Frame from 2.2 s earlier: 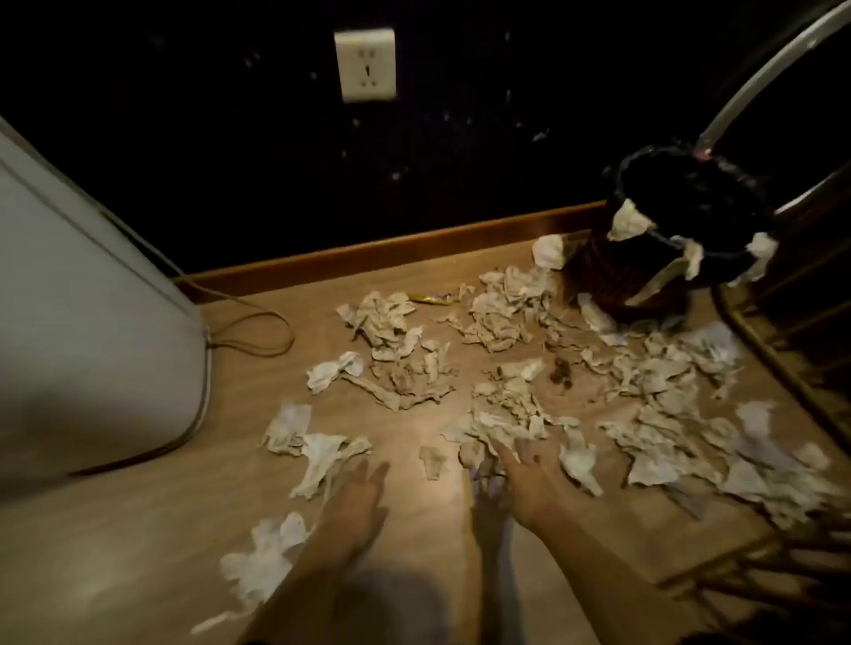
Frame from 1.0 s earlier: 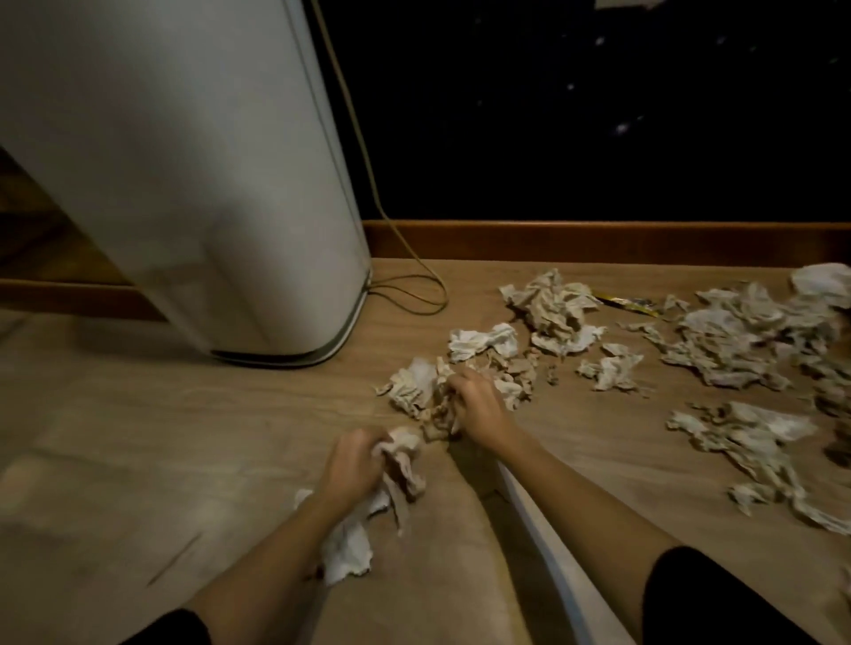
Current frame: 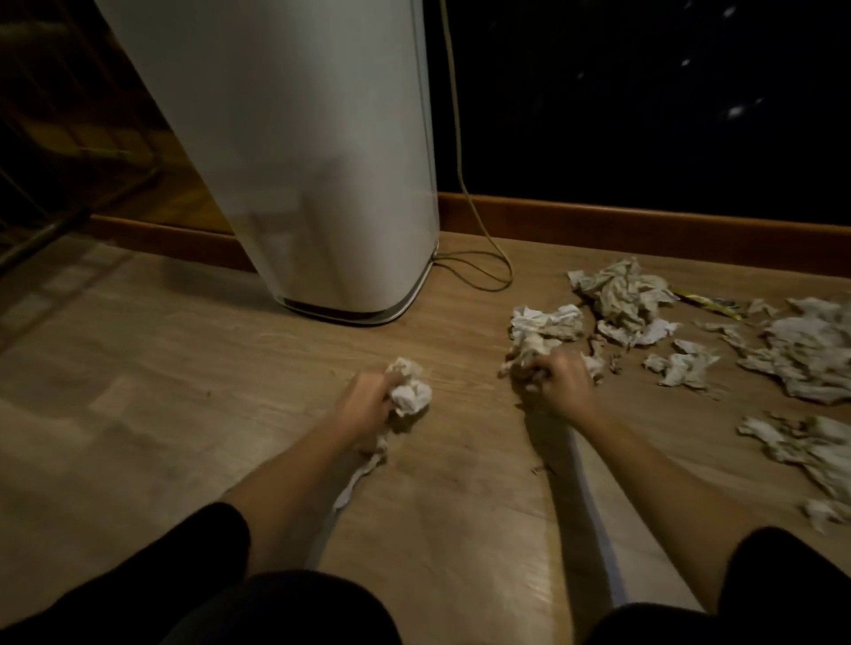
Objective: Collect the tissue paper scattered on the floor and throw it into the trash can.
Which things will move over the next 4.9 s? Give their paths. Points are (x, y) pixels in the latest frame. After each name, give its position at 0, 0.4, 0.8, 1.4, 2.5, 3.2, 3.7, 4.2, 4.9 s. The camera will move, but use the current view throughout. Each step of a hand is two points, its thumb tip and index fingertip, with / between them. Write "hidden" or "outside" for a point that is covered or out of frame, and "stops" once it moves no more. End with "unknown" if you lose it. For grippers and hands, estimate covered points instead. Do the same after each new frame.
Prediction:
white crumpled tissue bunch: (407, 392) (501, 296) (554, 344) (369, 347) outside outside outside hidden hidden
crumpled tissue scraps: (539, 356) (618, 344) (595, 391) (422, 395) outside hidden hidden hidden hidden
left hand: (395, 398)/(408, 381) (476, 301)/(494, 284) (539, 361)/(547, 337) (353, 362)/(360, 357) (817, 227)/outside outside outside outside outside
right hand: (540, 381)/(527, 369) (576, 373)/(575, 357) (552, 425)/(561, 397) (408, 416)/(401, 404) outside outside outside outside outside

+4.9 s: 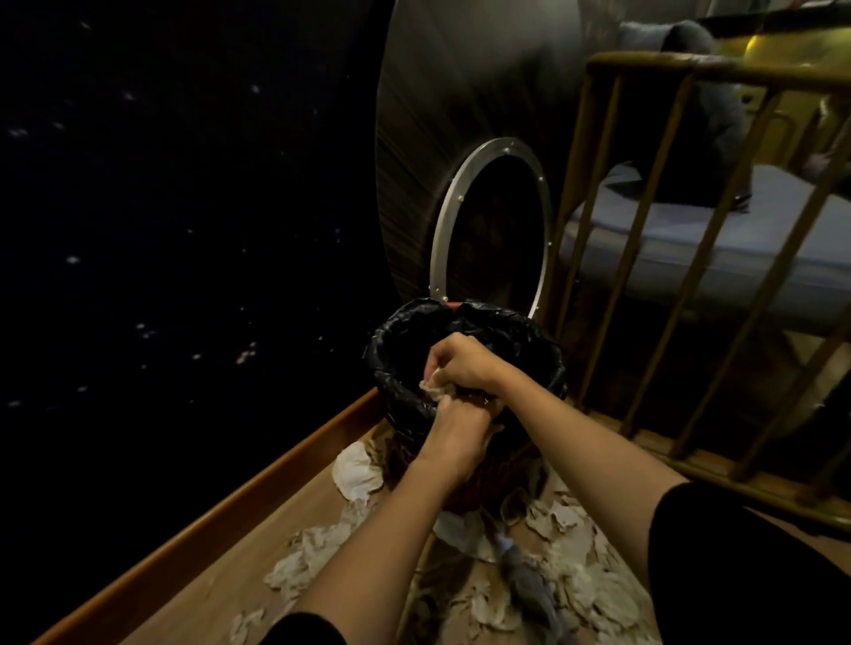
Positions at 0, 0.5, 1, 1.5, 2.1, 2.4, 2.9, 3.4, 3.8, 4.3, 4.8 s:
large beige tissue bunch: (312, 556) (312, 556) (312, 556) (354, 560) (342, 598) outside outside outside (417, 415) (452, 363) hidden
left hand: (495, 418)/(496, 397) (459, 475)/(468, 422) outside/(481, 644) (339, 598)/(329, 565) (296, 631)/(309, 595) outside outside outside (392, 448)/(403, 431) (456, 382)/(456, 358) (382, 540)/(387, 514)
right hand: (429, 385)/(428, 381) (545, 439)/(533, 432) outside/(534, 627) (398, 592)/(389, 567) (397, 602)/(376, 587) outside outside outside (464, 462)/(430, 437) (479, 393)/(462, 364) (450, 533)/(431, 522)

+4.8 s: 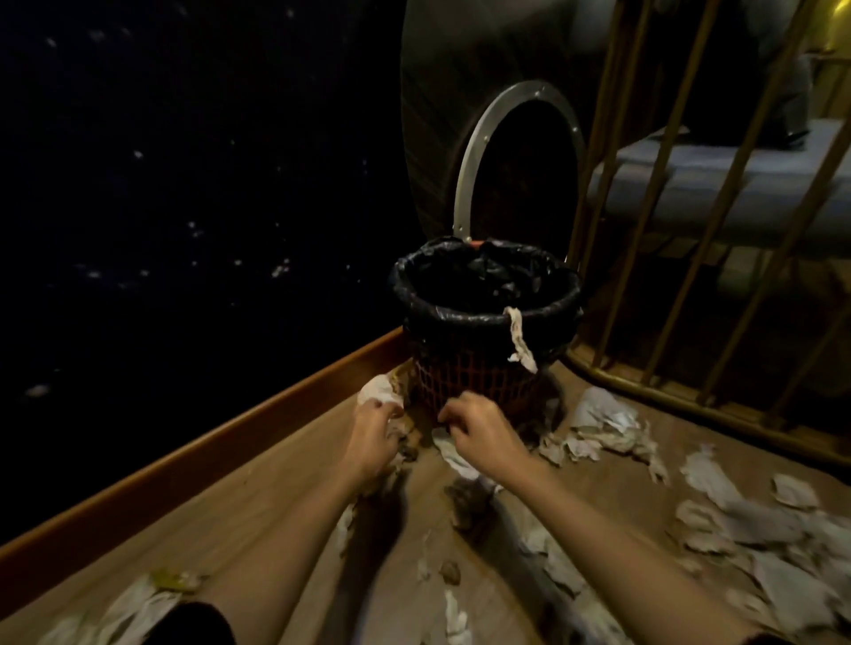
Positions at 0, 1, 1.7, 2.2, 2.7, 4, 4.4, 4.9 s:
small white tissue bunch: (456, 456) (455, 465) (402, 518) (433, 579) (455, 476) hidden hidden hidden
cream crumpled tissue bunch: (632, 587) (632, 587) (632, 587) (632, 587) (632, 587) (632, 587) (585, 556) (604, 607)
left hand: (394, 431)/(401, 413) (398, 481)/(409, 484) (376, 532)/(395, 527) outside (428, 504)/(438, 494) (486, 320)/(484, 309) (545, 524)/(552, 493) (586, 583)/(591, 584)
right hand: (456, 427)/(439, 418) (474, 472)/(463, 464) (419, 557)/(410, 552) (455, 638)/(443, 622) (476, 493)/(466, 480) (523, 289)/(517, 274) (618, 560)/(607, 530) outside

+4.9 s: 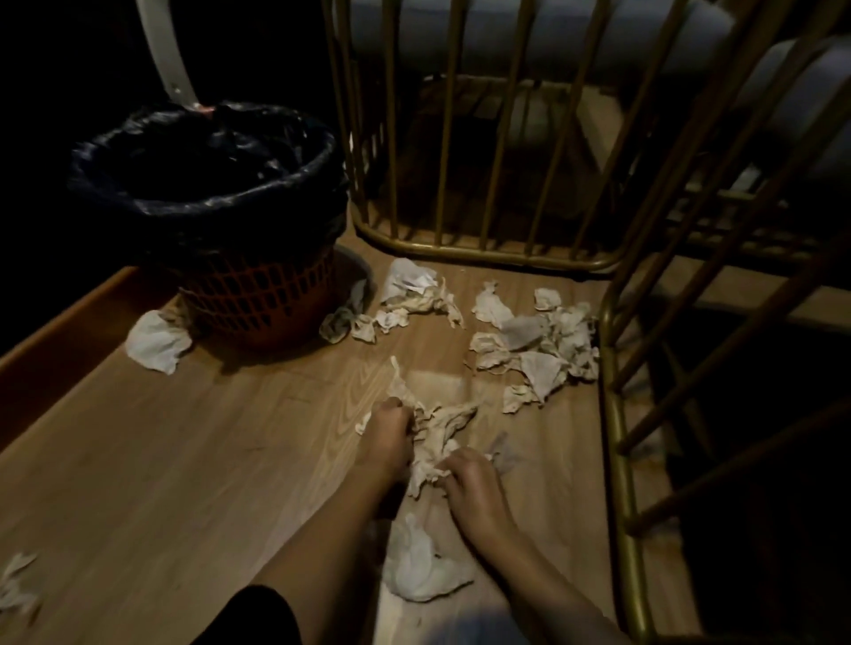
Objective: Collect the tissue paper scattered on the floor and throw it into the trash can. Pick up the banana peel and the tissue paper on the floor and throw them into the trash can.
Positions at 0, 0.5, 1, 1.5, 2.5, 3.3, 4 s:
cream crumpled tissue bunch: (432, 439) (445, 466) (392, 462) (208, 127) hidden hidden hidden
left hand: (404, 431)/(408, 430) (443, 580)/(442, 477) (353, 492)/(354, 497) (194, 158)/(190, 149) outside outside outside
right hand: (453, 476)/(437, 475) (449, 452)/(459, 392) (419, 445)/(401, 447) (215, 110)/(204, 95) outside outside outside

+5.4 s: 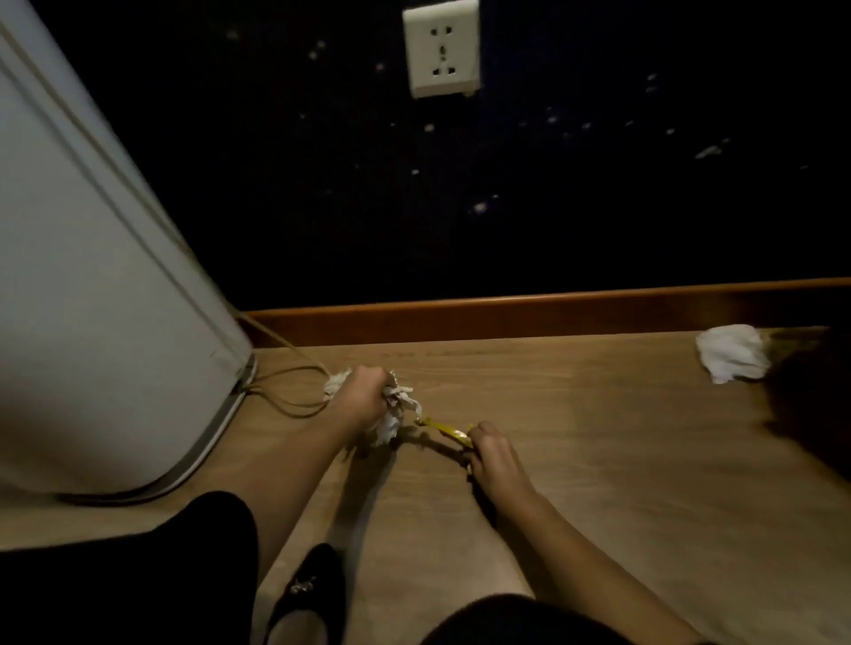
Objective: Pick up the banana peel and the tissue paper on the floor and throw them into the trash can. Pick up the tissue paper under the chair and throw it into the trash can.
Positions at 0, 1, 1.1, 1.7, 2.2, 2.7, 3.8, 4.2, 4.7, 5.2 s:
beige and white tissue wad: (386, 406) outside hidden hidden hidden hidden hidden hidden hidden hidden
yellow banana peel strip: (449, 432) hidden hidden outside hidden hidden hidden hidden hidden hidden
round white tissue: (733, 352) (733, 352) (733, 352) (737, 365) (737, 373) outside hidden hidden hidden hidden
left hand: (381, 396)/(393, 394) outside outside (739, 366)/(783, 330) (725, 359)/(729, 363) outside outside outside outside outside
right hand: (473, 452)/(468, 453) outside outside (715, 386)/(756, 373) (723, 399)/(752, 392) outside outside outside outside outside

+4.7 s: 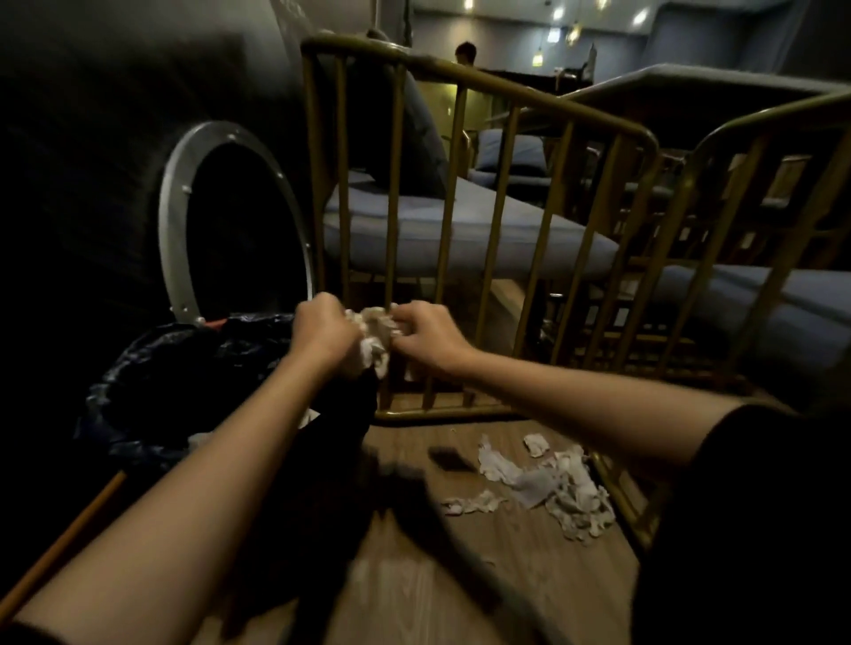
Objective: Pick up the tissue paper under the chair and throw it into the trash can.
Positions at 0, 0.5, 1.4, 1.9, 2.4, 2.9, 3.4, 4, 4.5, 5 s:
grey-white tissue pile: (555, 485) (555, 485) (550, 489) (512, 485) (505, 493) (523, 525) (474, 447) (264, 377) (260, 411) (260, 411)
small tissue scrap: hidden hidden hidden (586, 543) (586, 543) (586, 543) (586, 543) (586, 543) (586, 543) (557, 559)
left hand: (352, 325)/(345, 327) (359, 338)/(371, 330) (513, 440)/(520, 445) (455, 445)/(459, 441) (482, 482)/(491, 481) (512, 528)/(519, 527) (476, 448)/(487, 445) (259, 384)/(252, 392) (444, 484)/(452, 457) (486, 568)/(494, 570)
right hand: (389, 334)/(386, 328) (401, 353)/(395, 350) (542, 465)/(530, 457) (495, 470)/(497, 454) (527, 459)/(514, 458) (536, 533)/(522, 525) (492, 452)/(489, 455) (261, 373)/(278, 353) (471, 451)/(465, 440) (547, 596)/(544, 555)

